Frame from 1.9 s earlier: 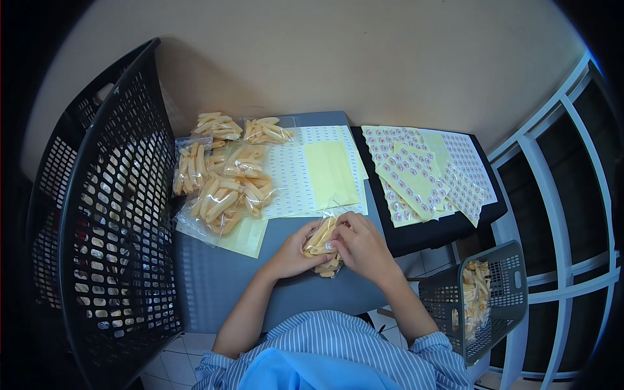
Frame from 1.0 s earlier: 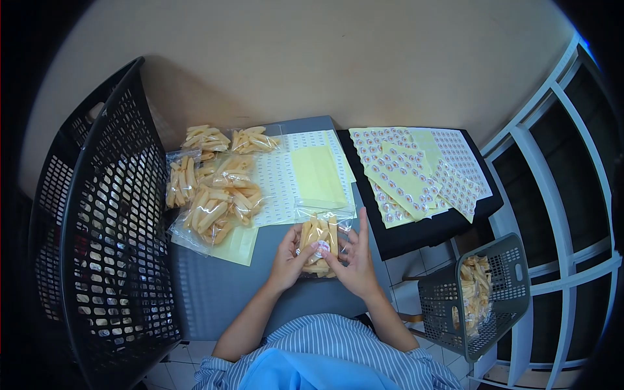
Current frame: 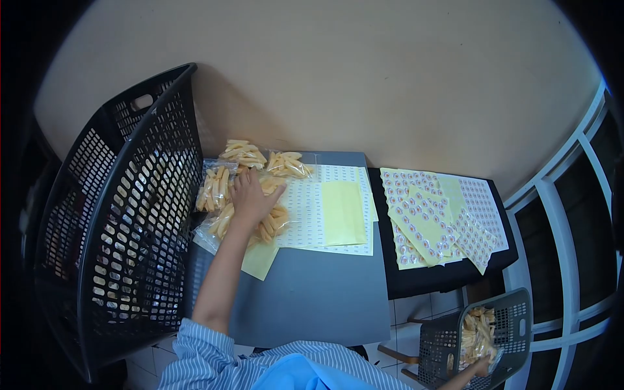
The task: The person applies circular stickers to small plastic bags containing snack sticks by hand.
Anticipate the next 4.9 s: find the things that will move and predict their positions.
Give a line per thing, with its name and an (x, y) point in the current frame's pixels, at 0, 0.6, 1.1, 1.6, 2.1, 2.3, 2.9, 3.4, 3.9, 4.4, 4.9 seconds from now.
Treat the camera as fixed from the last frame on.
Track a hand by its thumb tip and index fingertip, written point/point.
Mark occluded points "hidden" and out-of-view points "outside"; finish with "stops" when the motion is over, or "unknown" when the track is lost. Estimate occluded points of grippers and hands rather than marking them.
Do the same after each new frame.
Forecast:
clear bag of snack sticks: (267, 188) (282, 221) (289, 280) (275, 286) (278, 308) (292, 307) stops
yellow sheet of small white labels: (326, 214) (326, 214) (326, 214) (326, 214) (326, 214) (326, 214) (323, 214) (325, 256) (327, 275) (319, 254) (314, 236)
left hand: (280, 194)/(250, 169) (290, 248)/(253, 204) (306, 267)/(289, 236) (300, 271)/(282, 237) (273, 274)/(274, 246) (283, 281)/(281, 253) (270, 264)/(260, 238) (311, 256)/(323, 251) (303, 256)/(313, 235) (311, 269)/(315, 261) (315, 263)/(317, 251)
right hand: (493, 345)/(495, 352) (421, 277)/(434, 267) (316, 259)/(315, 252) (309, 269)/(313, 266) (321, 278)/(313, 277) (329, 273)/(323, 269) (339, 247)/(341, 224) (362, 269)/(361, 262) (380, 275)/(371, 263) (315, 266)/(316, 252) (317, 258)/(320, 254)

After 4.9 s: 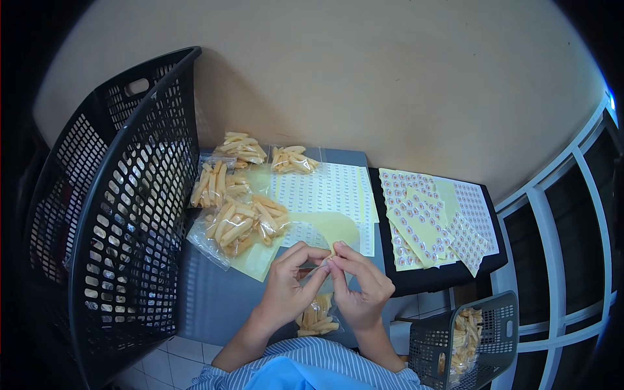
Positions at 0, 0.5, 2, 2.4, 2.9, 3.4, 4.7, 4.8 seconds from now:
clear bag of snack sticks: (316, 314) (316, 314) (364, 288) (365, 290) (347, 291) (336, 292) (345, 295) (345, 295)
yellow sheet of small white labels: (322, 239) (331, 215) stops
small white label: hidden hidden (348, 270) (344, 273) (336, 264) (328, 262) hidden hidden
left hand: (328, 268)/(330, 256) (305, 189)/(302, 160) (355, 277)/(359, 265) (347, 282)/(357, 269) (326, 261)/(336, 262) (325, 262)/(331, 265) (406, 240)/(406, 217) (406, 241)/(403, 220)
right hand: (332, 263)/(337, 259) (372, 217)/(386, 196) (353, 275)/(357, 272) (348, 276)/(355, 274) (408, 266)/(416, 265) (416, 234)/(419, 228) (411, 215)/(411, 217) (412, 215)/(411, 217)

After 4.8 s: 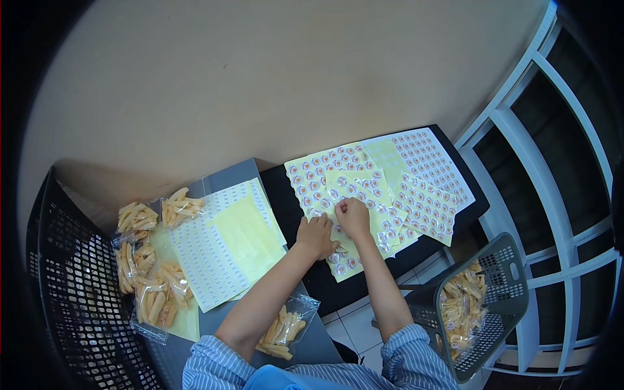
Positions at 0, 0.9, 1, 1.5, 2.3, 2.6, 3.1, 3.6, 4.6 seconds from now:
clear bag of snack sticks: (284, 329) (278, 328) (277, 325) (255, 306) (251, 309) (254, 305) (332, 301) (474, 322) hidden
clear bag of snack sticks: (151, 304) (151, 304) (151, 304) (151, 304) (151, 304) (151, 304) (151, 304) (146, 308) (182, 388)
yellow sheet of round stickers: (365, 216) (347, 224) stops
round logo sticker: (340, 208) (305, 315) (297, 318) (239, 338) (242, 325) (243, 321) (327, 323) hidden hidden
small white label: hidden (264, 304) (258, 302) (241, 302) (212, 300) (214, 296) hidden hidden hidden
left hand: (338, 244)/(328, 218) (269, 342)/(248, 314) (269, 345)/(248, 314) (254, 338)/(219, 298) (238, 326)/(224, 299) (238, 320)/(228, 302) (246, 350)/(221, 313) (155, 324)/(132, 331) (188, 374)/(143, 333)
right hand: (339, 207)/(340, 209) (310, 319)/(305, 313) (303, 321)/(300, 312) (249, 344)/(244, 341) (248, 340)/(241, 336) (250, 343)/(245, 335) (336, 327)/(345, 314) (479, 323)/(483, 332) (194, 359)/(189, 351)

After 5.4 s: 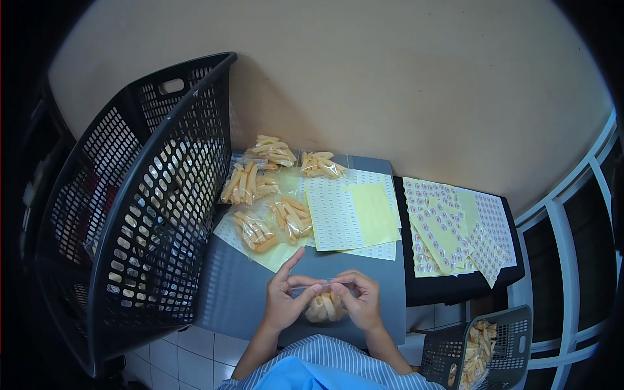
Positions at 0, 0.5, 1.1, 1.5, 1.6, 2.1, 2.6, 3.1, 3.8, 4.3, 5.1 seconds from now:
clear bag of snack sticks: (325, 303) (329, 305) (343, 320) (343, 320) (343, 320) (343, 320) (343, 320) (343, 320) (332, 299) (345, 285) (358, 291)
yellow sheet of small white labels: (353, 216) (353, 216) (349, 219) (343, 256) (345, 255) (335, 278) (330, 283) (339, 276) (345, 207) (351, 205) (351, 205)
left hand: (318, 287)/(298, 250) (318, 281)/(308, 251) (314, 229)/(314, 222) (294, 255)/(316, 244) (298, 266)/(321, 250) (296, 296)/(321, 249) (296, 326)/(320, 250) (279, 298)/(315, 250) (335, 314)/(314, 283) (356, 294)/(349, 264) (356, 286)/(360, 273)
right hand: (334, 284)/(333, 281) (352, 286)/(348, 278) (353, 251)/(351, 238) (344, 313)/(343, 289) (350, 309)/(351, 271) (351, 258)/(354, 237) (345, 267)/(350, 255) (387, 263)/(419, 213) (382, 205)/(409, 182) (353, 278)/(354, 277) (351, 284)/(356, 281)

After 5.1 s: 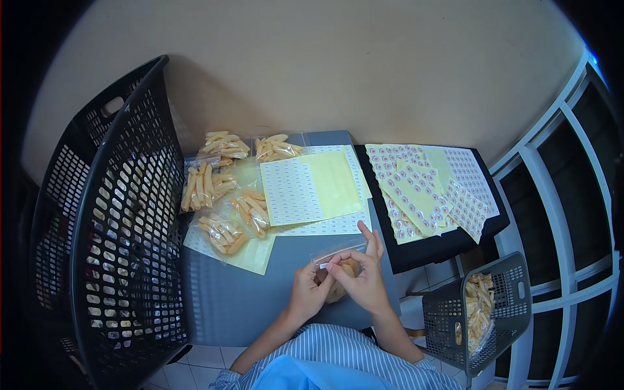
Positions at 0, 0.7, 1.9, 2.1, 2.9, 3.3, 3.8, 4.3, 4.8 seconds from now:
clear bag of snack sticks: (337, 275) (360, 293) (357, 308) (357, 308) (357, 308) (357, 308) (357, 308) (357, 308) (356, 270)
yellow sheet of round stickers: (413, 197) (413, 197) (362, 247) (350, 252) (341, 269) (337, 264) (326, 251) (405, 185) (409, 199)
round logo sticker: hidden hidden (358, 233) (358, 238) (365, 261) (369, 256) (422, 249) (448, 200) (434, 210)
small white label: (324, 266) hidden hidden hidden hidden hidden hidden (344, 258) (349, 241)
left hand: (335, 269)/(337, 255) (344, 270)/(356, 267) (297, 235)/(326, 222) (311, 253)/(332, 240) (322, 252)/(341, 250) (322, 237)/(342, 236) (296, 222)/(319, 219) (328, 260)/(303, 238) (347, 278)/(334, 250)
right hand: (329, 269)/(333, 265) (352, 269)/(364, 262) (406, 284)/(402, 280) (392, 286)/(393, 274) (375, 263)/(369, 253) (382, 261)/(376, 257) (405, 261)/(421, 243) (439, 203)/(459, 191) (422, 213)/(430, 203)

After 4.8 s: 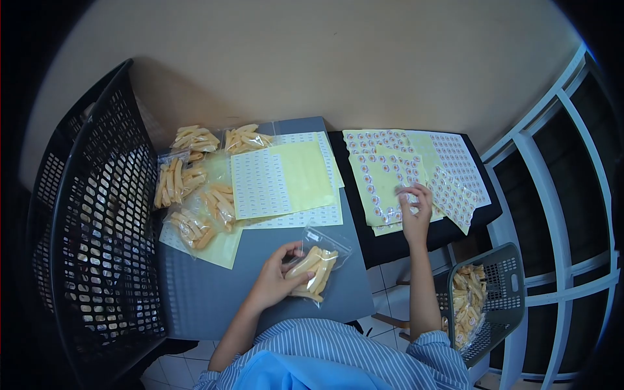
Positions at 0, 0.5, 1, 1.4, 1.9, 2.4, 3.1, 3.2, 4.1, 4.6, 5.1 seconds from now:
clear bag of snack sticks: (314, 268) (304, 275) (299, 276) (300, 276) (316, 263) (332, 274) (370, 266) (369, 261) (469, 326) hidden hidden
clear bag of snack sticks: (191, 228) (191, 228) (191, 228) (191, 228) (191, 228) (191, 228) (191, 228) (191, 228) (197, 229) (235, 262) (254, 279)
round logo sticker: (411, 200) (316, 271) (315, 276) (319, 273) (324, 269) (332, 278) (360, 272) (358, 267) hidden hidden hidden
small white label: (312, 235) (313, 237) (310, 236) (309, 234) (307, 233) (317, 244) (354, 235) (351, 231) hidden hidden hidden
left hand: (312, 275)/(300, 244) (300, 275)/(305, 243) (300, 274)/(306, 245) (299, 276)/(307, 245) (307, 275)/(304, 241) (327, 271)/(324, 247) (360, 257)/(359, 240) (355, 250)/(352, 232) (213, 237)/(180, 203) (254, 296)/(246, 285) (243, 261)/(207, 216)
right hand: (399, 203)/(407, 193) (321, 269)/(324, 265) (319, 271)/(319, 268) (316, 273)/(315, 266) (319, 270)/(368, 236) (335, 280)/(372, 243) (366, 280)/(406, 244) (367, 277)/(404, 242) (487, 312)/(490, 333) (261, 254)/(260, 230) (261, 256)/(256, 250)

